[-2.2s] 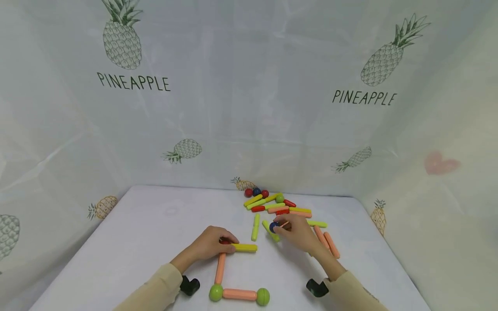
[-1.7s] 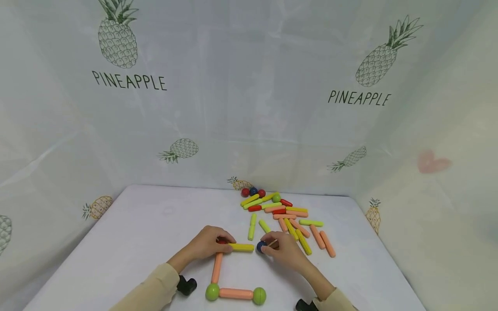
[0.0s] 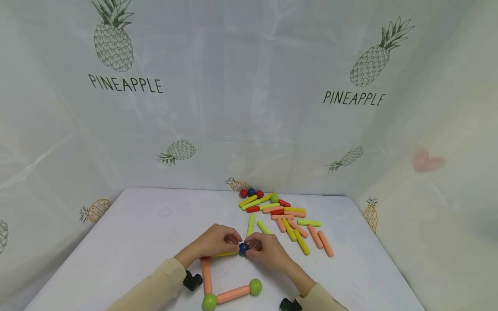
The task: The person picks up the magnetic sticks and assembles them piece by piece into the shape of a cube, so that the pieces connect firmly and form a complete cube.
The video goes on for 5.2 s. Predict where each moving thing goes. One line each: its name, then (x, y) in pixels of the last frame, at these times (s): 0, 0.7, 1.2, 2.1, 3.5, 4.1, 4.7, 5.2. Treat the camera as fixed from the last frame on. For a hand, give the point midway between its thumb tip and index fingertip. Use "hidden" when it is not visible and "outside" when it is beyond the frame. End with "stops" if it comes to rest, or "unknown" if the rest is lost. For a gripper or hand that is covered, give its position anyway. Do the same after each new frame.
magnetic stick and ball frame: (223, 277) (220, 276) (218, 276) (220, 279) (227, 273) (229, 271) (233, 269) (234, 271)
blue magnetic ball: (244, 248) (239, 245) (233, 242) (233, 243) (239, 241) (240, 241) (247, 242) (251, 245)
long yellow magnetic stick: (302, 243) (301, 240) (300, 239) (284, 245) (247, 259) (247, 259) (252, 261) (255, 266)
left hand: (240, 251) (237, 249) (231, 245) (232, 246) (238, 243) (237, 244) (209, 248) (216, 255)
right hand: (245, 252) (273, 244) (301, 245) (287, 251) (248, 263) (248, 265) (254, 265) (255, 268)

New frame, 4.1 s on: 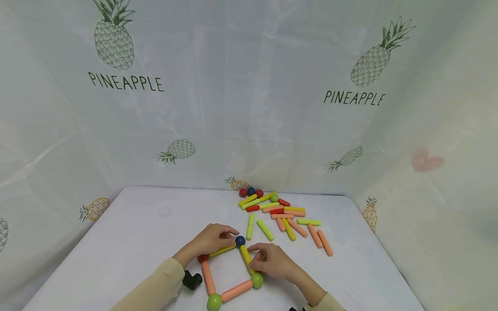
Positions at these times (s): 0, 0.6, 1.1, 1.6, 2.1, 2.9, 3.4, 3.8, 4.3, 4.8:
magnetic stick and ball frame: (229, 270) (233, 268) (234, 270) (234, 270) (234, 262) stops
blue magnetic ball: (240, 240) (247, 241) (251, 244) (250, 244) (246, 233) (242, 229) stops
long yellow magnetic stick: (247, 258) (251, 260) (256, 267) (250, 267) (245, 249) (240, 238) stops
short lime magnetic stick: (250, 233) (250, 233) (250, 233) (253, 236) (255, 232) (257, 225) (230, 246) (223, 252) stops
left hand: (237, 243) (209, 248) (216, 254) (216, 255) (216, 254) (214, 251) stops
right hand: (248, 264) (253, 264) (255, 267) (255, 238) (254, 238) (254, 230) (230, 251) (222, 258) (221, 258) (267, 239)

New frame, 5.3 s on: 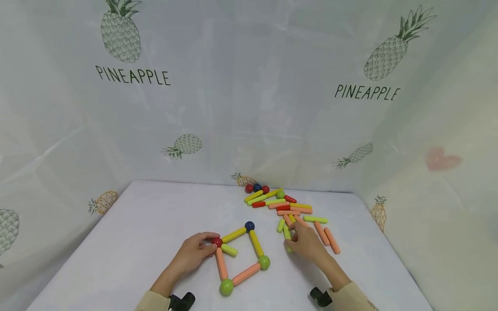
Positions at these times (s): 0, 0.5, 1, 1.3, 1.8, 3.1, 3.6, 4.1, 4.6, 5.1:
long lime magnetic stick: (288, 238) (279, 233) (247, 240) (246, 249) (244, 253) (241, 252) (242, 253) (242, 253) (245, 254) (248, 256)
left hand: (218, 246) (218, 246) (217, 246) (217, 246) (216, 245) (212, 242) (212, 241) (212, 242) (214, 239) (222, 235)
right hand: (289, 241) (282, 240) (249, 247) (249, 255) (247, 260) (244, 259) (243, 262) (243, 261) (253, 262) (259, 272)

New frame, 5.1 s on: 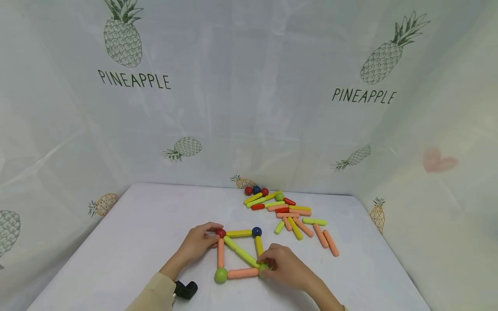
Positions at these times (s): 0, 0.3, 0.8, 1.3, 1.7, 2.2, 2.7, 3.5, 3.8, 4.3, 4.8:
long yellow magnetic stick: (295, 228) (295, 228) (295, 228) hidden hidden hidden (295, 224) (287, 220) (261, 213) (230, 220) (227, 223)
right hand: (258, 274) (259, 276) (277, 245) (282, 233) (283, 228) (283, 227) (289, 225) (288, 222) (263, 214) (232, 221) (229, 224)

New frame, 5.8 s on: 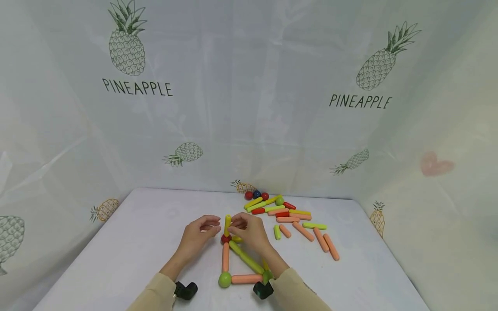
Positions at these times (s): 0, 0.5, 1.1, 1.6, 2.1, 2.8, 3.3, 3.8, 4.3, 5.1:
green magnetic ball: (279, 201) (279, 201) (279, 201) (279, 202) (280, 201) (280, 202) (283, 202) (259, 195) (231, 210) (228, 212)
left hand: (219, 227) (227, 220) stops
right hand: (229, 229) (229, 231) (279, 202) (279, 202) (279, 202) (279, 204) (284, 202) (261, 197) (231, 212) (229, 214)

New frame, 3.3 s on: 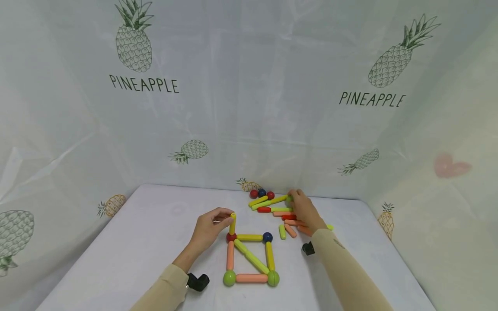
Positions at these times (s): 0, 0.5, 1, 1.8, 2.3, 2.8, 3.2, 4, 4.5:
green magnetic ball: (289, 201) (266, 194) (236, 209) stops
long pink magnetic stick: (305, 231) (305, 231) (305, 231) (305, 231) (305, 231) (305, 231) (307, 232) (264, 211) (254, 209)
right hand: (290, 202) (267, 197) (237, 211) (234, 213) (243, 212) (306, 233) (313, 234) (269, 216) (257, 213)

